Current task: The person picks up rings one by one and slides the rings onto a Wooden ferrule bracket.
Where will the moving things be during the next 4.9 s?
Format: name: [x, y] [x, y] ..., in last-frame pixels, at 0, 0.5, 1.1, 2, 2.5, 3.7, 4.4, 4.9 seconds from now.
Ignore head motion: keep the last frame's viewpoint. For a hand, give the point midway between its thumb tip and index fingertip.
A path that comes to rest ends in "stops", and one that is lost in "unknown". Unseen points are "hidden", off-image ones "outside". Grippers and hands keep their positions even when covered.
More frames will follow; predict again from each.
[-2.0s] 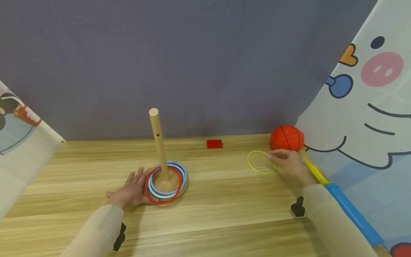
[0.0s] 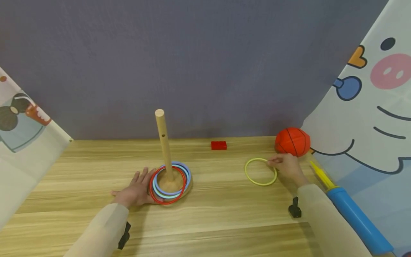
yellow ring: [261, 172] [253, 173] [240, 174] [220, 162] [207, 152] [170, 119] [171, 150] [169, 173]
right hand: [271, 163] [264, 160] [249, 159] [230, 143] [216, 131] [181, 100] [179, 134] [177, 157]

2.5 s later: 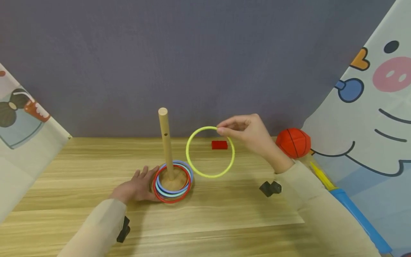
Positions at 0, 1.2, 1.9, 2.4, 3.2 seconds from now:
yellow ring: [210, 152] [174, 118] [173, 149] [171, 172] [173, 179]
right hand: [220, 131] [184, 99] [181, 134] [179, 156] [181, 164]

